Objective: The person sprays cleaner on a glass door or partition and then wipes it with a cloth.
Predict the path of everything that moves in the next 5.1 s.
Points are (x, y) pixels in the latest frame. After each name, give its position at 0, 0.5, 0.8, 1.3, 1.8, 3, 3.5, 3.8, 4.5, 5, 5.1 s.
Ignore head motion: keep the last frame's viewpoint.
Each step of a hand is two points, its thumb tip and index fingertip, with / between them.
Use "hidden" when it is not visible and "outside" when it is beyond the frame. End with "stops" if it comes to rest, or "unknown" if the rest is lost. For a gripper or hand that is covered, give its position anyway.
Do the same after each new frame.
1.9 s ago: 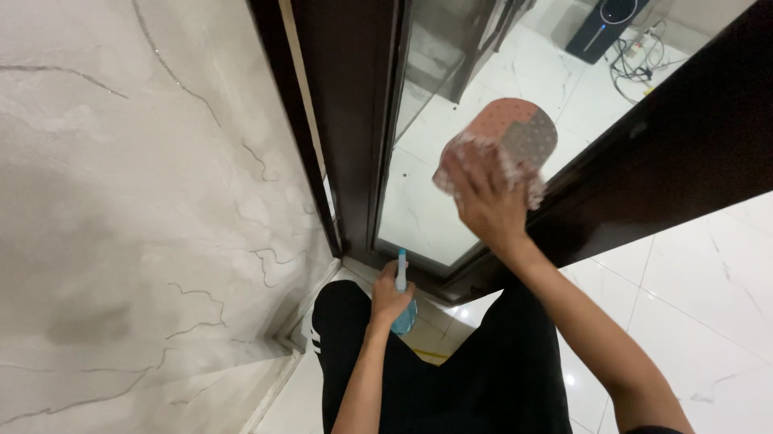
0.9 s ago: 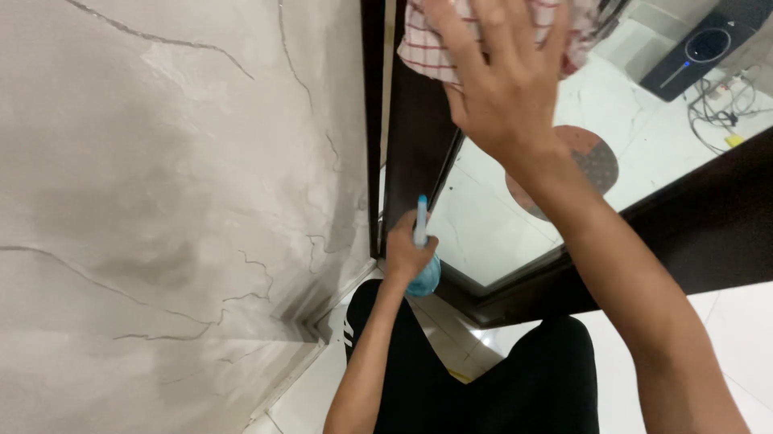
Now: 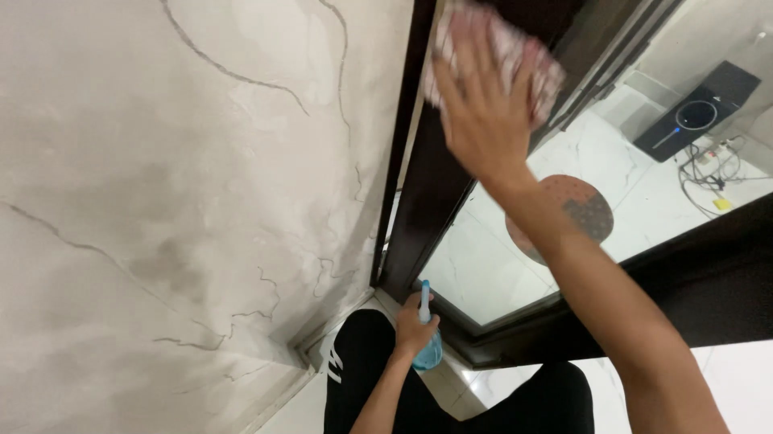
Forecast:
blue spray bottle: (426, 340) (415, 369) (423, 401) (418, 397) (424, 377) (409, 346) (392, 355) (400, 354) (391, 351) (410, 356) (414, 360)
red and white checked cloth: (493, 66) (429, 225) (432, 234) (422, 236) (466, 133) (429, 197) (419, 273) (420, 268) (434, 227) (520, 224) (559, 214)
left hand: (434, 315)/(428, 294) (417, 343)/(408, 327) (415, 377)/(401, 361) (420, 373)/(402, 350) (429, 354)/(412, 331) (411, 320)/(397, 307) (391, 333)/(377, 319) (402, 332)/(385, 316) (396, 326)/(383, 308) (423, 338)/(416, 316) (428, 341)/(421, 318)
right hand: (453, 96)/(445, 56) (423, 244)/(404, 228) (430, 256)/(411, 240) (419, 257)/(409, 246) (449, 160)/(435, 141) (417, 220)/(397, 201) (413, 282)/(403, 270) (408, 278)/(398, 265) (424, 244)/(407, 232) (502, 244)/(472, 231) (517, 233)/(502, 207)

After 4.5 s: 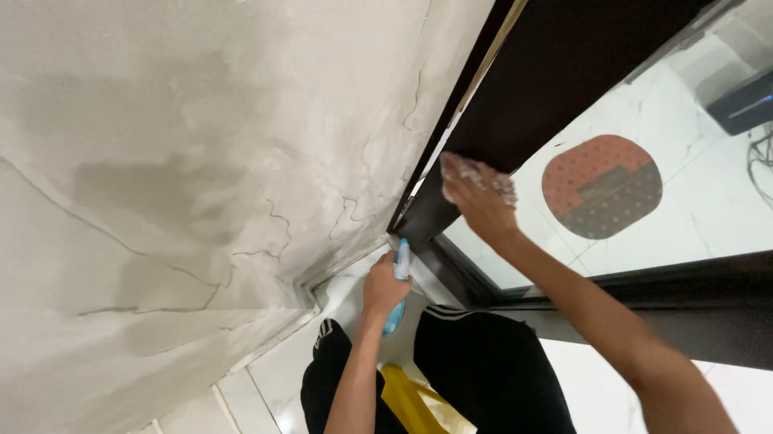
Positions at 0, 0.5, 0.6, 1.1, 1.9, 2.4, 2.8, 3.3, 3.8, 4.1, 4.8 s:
blue spray bottle: (396, 299) (413, 309) (416, 315) (418, 321) (426, 341) (417, 357) (421, 361) (425, 374) (423, 371) stops
red and white checked cloth: (479, 180) (595, 195) (658, 191) (548, 245) (738, 219) (531, 277) (599, 326) outside (575, 308) outside outside
left hand: (408, 275)/(398, 254) (432, 296)/(430, 271) (436, 300)/(435, 275) (441, 307)/(442, 280) (447, 336)/(447, 304) (436, 346)/(436, 315) (440, 350)/(438, 319) (445, 363)/(445, 333) stops
right hand: (462, 196)/(447, 178) (563, 215)/(532, 190) (590, 205)/(585, 167) (545, 250)/(512, 234) (668, 236)/(663, 191) (510, 288)/(500, 277) (576, 338)/(558, 315) outside (556, 323)/(543, 298) outside (702, 244)/(689, 244)

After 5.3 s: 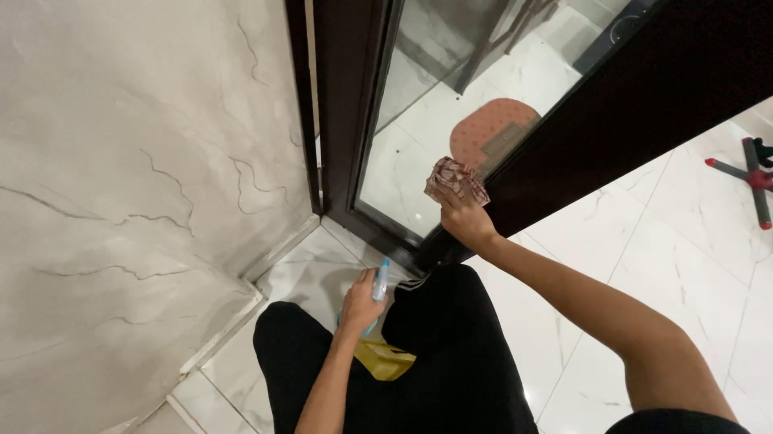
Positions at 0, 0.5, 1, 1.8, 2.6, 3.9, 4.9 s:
red and white checked cloth: (457, 183) (455, 181) (453, 179) (497, 197) (465, 223) (402, 186) (389, 209)
left hand: (383, 294)/(376, 268) (388, 297)/(380, 269) (384, 295)/(376, 268) (387, 295)/(384, 271) (392, 297)/(386, 271) (398, 285)/(392, 270) (392, 275)/(383, 258)
right hand: (450, 213)/(451, 204) (591, 22)/(576, 21) (444, 204)/(441, 193) (479, 230)/(466, 218) (481, 251)/(456, 233) (408, 210)/(403, 201) (394, 225)/(379, 208)

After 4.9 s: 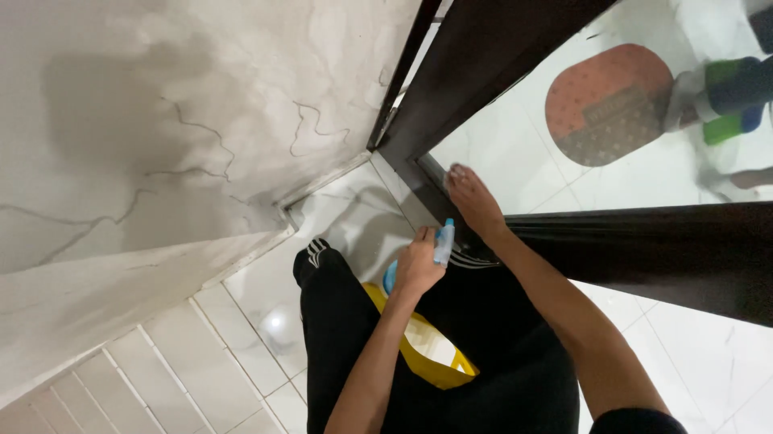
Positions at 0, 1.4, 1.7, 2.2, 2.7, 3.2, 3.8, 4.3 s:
blue spray bottle: (411, 265) (406, 260) (406, 263) (408, 270) (401, 282) (402, 285) (406, 270) (404, 268)
red and white checked cloth: (459, 178) (495, 198) (529, 103) (446, 142) (436, 172) (434, 175) (519, 102) (532, 141)
left hand: (439, 256)/(435, 234) (437, 255)/(433, 227) (437, 252)/(430, 228) (441, 269)/(434, 238) (433, 272)/(430, 245) (434, 270)/(427, 241) (437, 262)/(431, 233) (436, 258)/(429, 230)
right hand: (457, 198)/(447, 174) (490, 224)/(477, 197) (497, 137)/(491, 115) (440, 169)/(427, 145) (441, 192)/(428, 170) (437, 188)/(427, 167) (510, 146)/(488, 116) (522, 164)/(508, 147)

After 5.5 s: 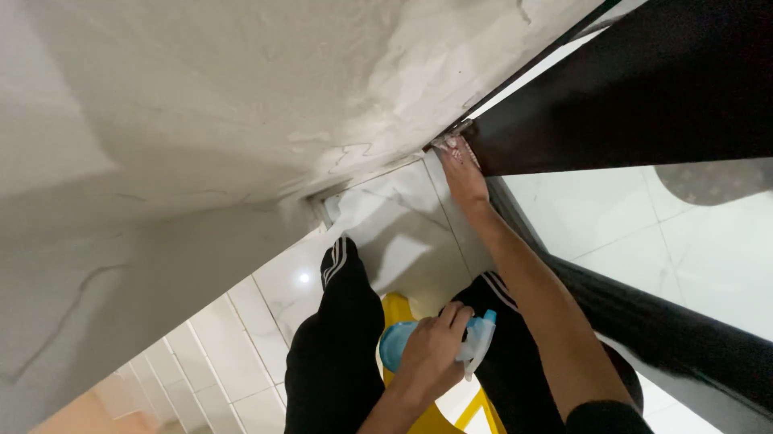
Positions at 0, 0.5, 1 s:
blue spray bottle: (423, 345) (408, 346) (430, 293)
red and white checked cloth: (452, 147) (469, 232) (479, 256)
left hand: (463, 367)/(470, 320) (437, 356)/(446, 312) (460, 301)/(471, 274)
right hand: (452, 180)/(448, 159) (472, 257)/(464, 233) (482, 279)/(472, 257)

